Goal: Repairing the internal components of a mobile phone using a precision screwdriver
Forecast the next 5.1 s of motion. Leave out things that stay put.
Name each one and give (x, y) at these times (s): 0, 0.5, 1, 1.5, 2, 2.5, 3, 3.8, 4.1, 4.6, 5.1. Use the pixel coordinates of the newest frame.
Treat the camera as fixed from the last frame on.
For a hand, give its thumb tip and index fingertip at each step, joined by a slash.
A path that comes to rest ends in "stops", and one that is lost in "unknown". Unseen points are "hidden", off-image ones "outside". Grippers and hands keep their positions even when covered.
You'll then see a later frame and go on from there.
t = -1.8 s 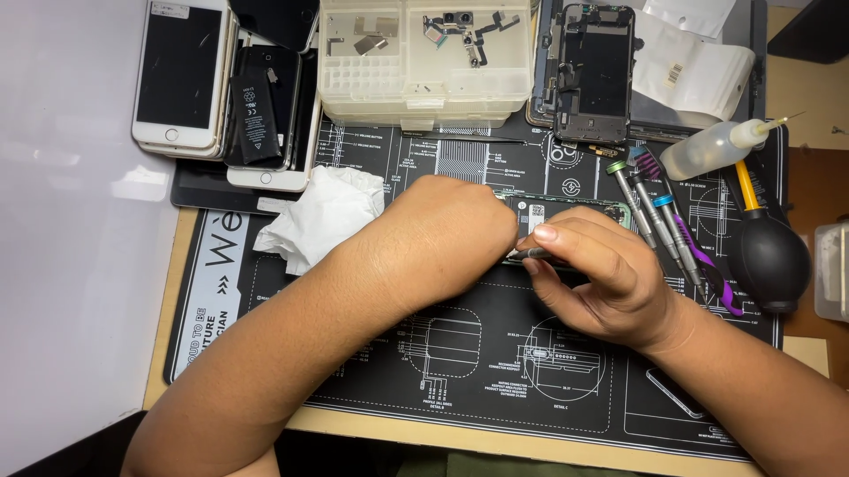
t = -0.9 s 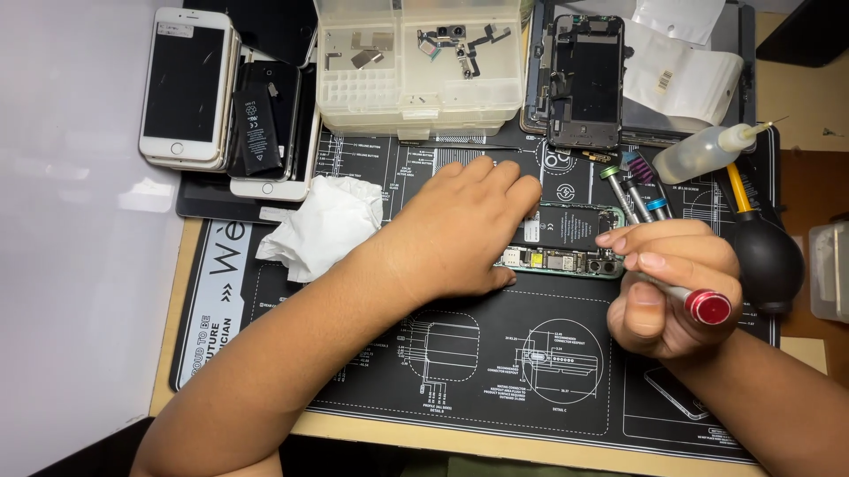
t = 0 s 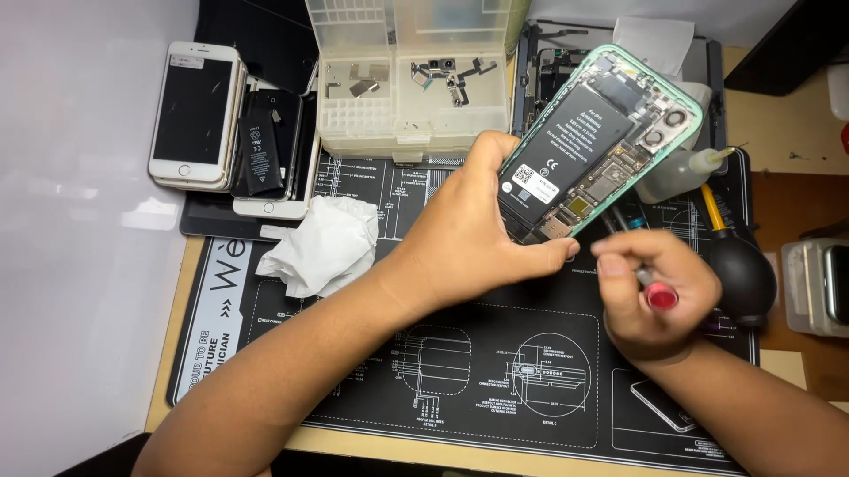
opened green phone: (594, 152) (614, 179) (608, 188) (606, 189) (594, 175) (604, 186) (618, 193) (568, 211) (564, 237) (563, 243) (561, 254)
red-capped precision screwdriver: (646, 280) (642, 259) (639, 265) (635, 267) (630, 280) (633, 292) (643, 291) (640, 320) (599, 343) (606, 341) (600, 354)
left hand: (569, 252)/(526, 162) (576, 260)/(542, 186) (576, 236)/(546, 195) (575, 238)/(547, 201) (572, 223)/(544, 191) (578, 239)/(546, 204) (581, 242)/(560, 206) (570, 235)/(554, 168) (562, 254)/(565, 196) (552, 270)/(569, 198) (541, 268)/(575, 220)
right hand: (609, 254)/(601, 249) (597, 230)/(586, 238) (586, 240)/(602, 275) (594, 237)/(588, 253) (592, 253)/(573, 239) (600, 258)/(588, 266) (612, 247)/(597, 263) (596, 265)/(615, 260) (571, 285)/(555, 275) (563, 288)/(570, 275) (577, 299)/(563, 289)

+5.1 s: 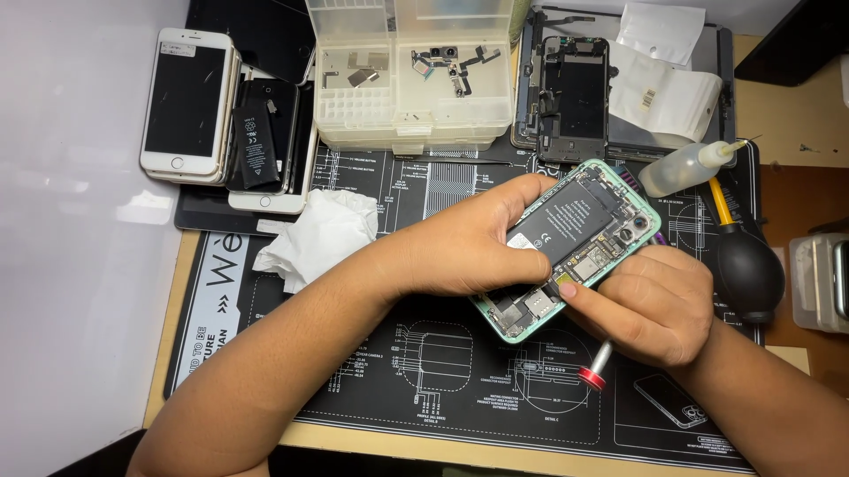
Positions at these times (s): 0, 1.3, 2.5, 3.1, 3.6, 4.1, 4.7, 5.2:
opened green phone: (566, 250) (560, 244) (566, 236) (543, 176) (542, 226) (523, 277) (517, 282) (508, 276)
red-capped precision screwdriver: (605, 352) (579, 338) (605, 328) (671, 214) (667, 225) (624, 263) (599, 269) (587, 268)
left hand: (546, 265)/(580, 215) (539, 244)/(571, 213) (559, 237)/(571, 198) (547, 193)/(524, 145) (532, 154)/(525, 98) (537, 254)/(548, 244) (540, 256)/(541, 254) (532, 253)/(533, 252)
right hand: (582, 296)/(568, 286) (579, 286)/(555, 273) (568, 277)/(576, 259) (629, 207)/(599, 209) (621, 215)/(596, 214) (575, 239)/(549, 249) (568, 236)/(558, 267) (562, 242)/(554, 252)

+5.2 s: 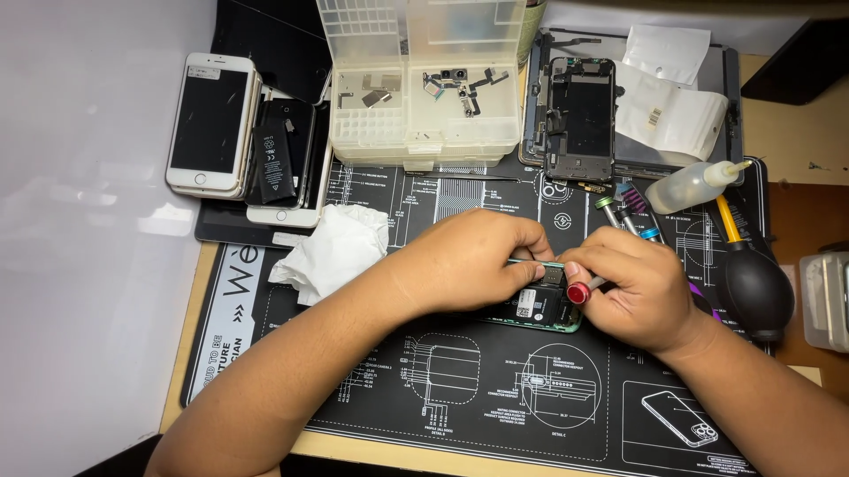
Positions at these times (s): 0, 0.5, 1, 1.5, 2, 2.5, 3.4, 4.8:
red-capped precision screwdriver: (593, 284) (583, 283) (573, 286) (564, 286) (604, 291) (605, 289) (632, 299) (565, 301)
left hand: (539, 269)/(540, 267) (529, 259)/(526, 262) (520, 262)/(513, 262) (516, 264)/(506, 267) (495, 168)/(488, 175) (433, 90)/(420, 89) (463, 118)/(461, 111) (538, 237)/(544, 235)
right hand: (569, 258)/(561, 267) (569, 255)/(563, 260) (560, 261)/(558, 261) (557, 266)/(553, 264) (576, 262)/(567, 278) (584, 263)/(580, 278) (605, 271)/(588, 281) (518, 335)/(581, 291)

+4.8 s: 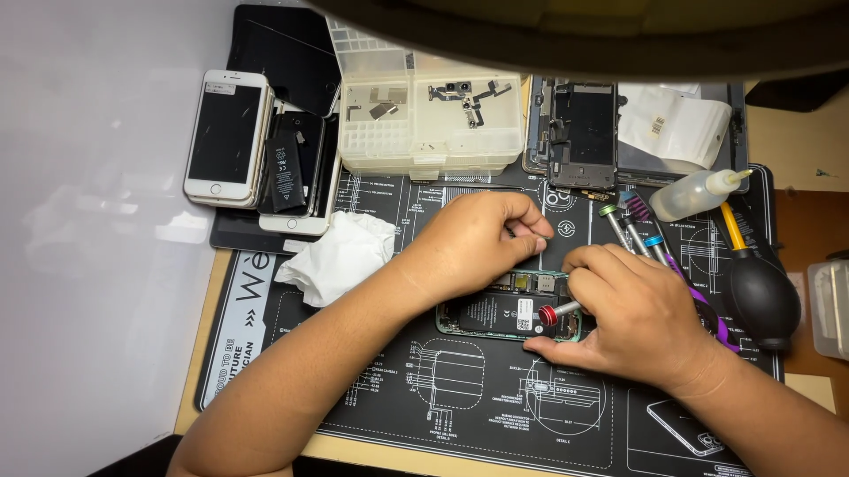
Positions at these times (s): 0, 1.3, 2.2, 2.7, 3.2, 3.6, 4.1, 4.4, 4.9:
opened green phone: (509, 303) (506, 303) (504, 302) (504, 302) (502, 302) (502, 302) (505, 299) (513, 275) (515, 273)
red-capped precision screwdriver: (568, 307) (573, 301) (573, 289) (572, 288) (570, 287) (567, 287) (565, 282) (578, 268) (674, 281)
left hand: (541, 244)/(547, 242) (543, 264)/(550, 265) (522, 264)/(534, 271) (515, 262)/(534, 266) (517, 264)/(524, 268) (512, 308)/(520, 267) (475, 337)/(506, 256) (484, 326)/(516, 238) (486, 319)/(516, 236)
right hand: (522, 340)/(584, 297) (525, 343)/(585, 298) (529, 343)/(588, 294) (527, 346)/(576, 290) (529, 343)/(577, 293) (529, 342)/(583, 293) (527, 340)/(568, 277) (536, 313)/(589, 277) (671, 279)/(651, 278)

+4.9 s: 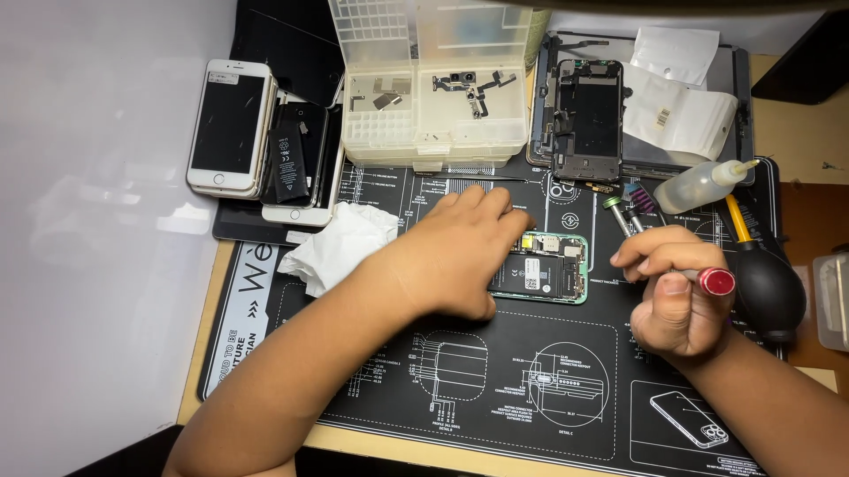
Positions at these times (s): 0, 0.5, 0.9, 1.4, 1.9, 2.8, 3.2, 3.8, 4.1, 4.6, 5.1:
red-capped precision screwdriver: (679, 273) (695, 257) (655, 232) (636, 236) (615, 211) (660, 249) (650, 237) (607, 251) (609, 256) (638, 272) (580, 185)
left hand: (489, 311)/(520, 229) (608, 393)/(615, 383) (607, 400)/(615, 375) (606, 400)/(615, 376) (607, 403)/(615, 375) (605, 406)/(612, 377) (607, 401)/(608, 377) (606, 402)/(607, 378) (605, 386)/(611, 380) stops
right hand: (676, 270)/(656, 269) (691, 255)/(679, 232) (640, 235)/(654, 207) (616, 239)/(623, 217) (614, 227)/(612, 197) (655, 251)/(652, 239) (645, 241)/(650, 231) (589, 249)/(593, 240) (592, 253)/(600, 245) (615, 272)/(619, 254) (572, 189)/(571, 178)

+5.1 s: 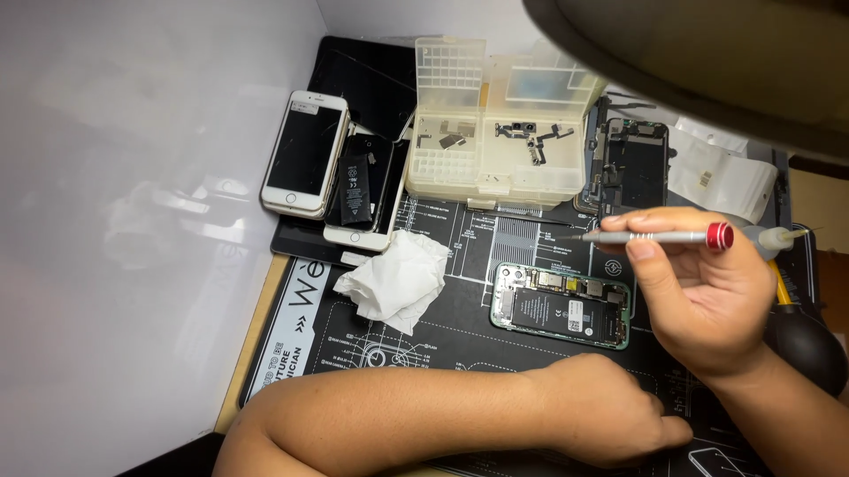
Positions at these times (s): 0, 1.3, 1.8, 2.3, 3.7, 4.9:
red-capped precision screwdriver: (646, 237) (621, 248) (599, 158) (567, 133) (591, 113) (594, 226)
black flex cable: (541, 140) (541, 140) (541, 140) (539, 141) (541, 136) (570, 257)
right hand: (638, 240)/(638, 230) (626, 252)/(606, 252) (591, 162)/(572, 148) (570, 145)/(557, 127) (564, 136)/(564, 137) (581, 253)/(573, 247)

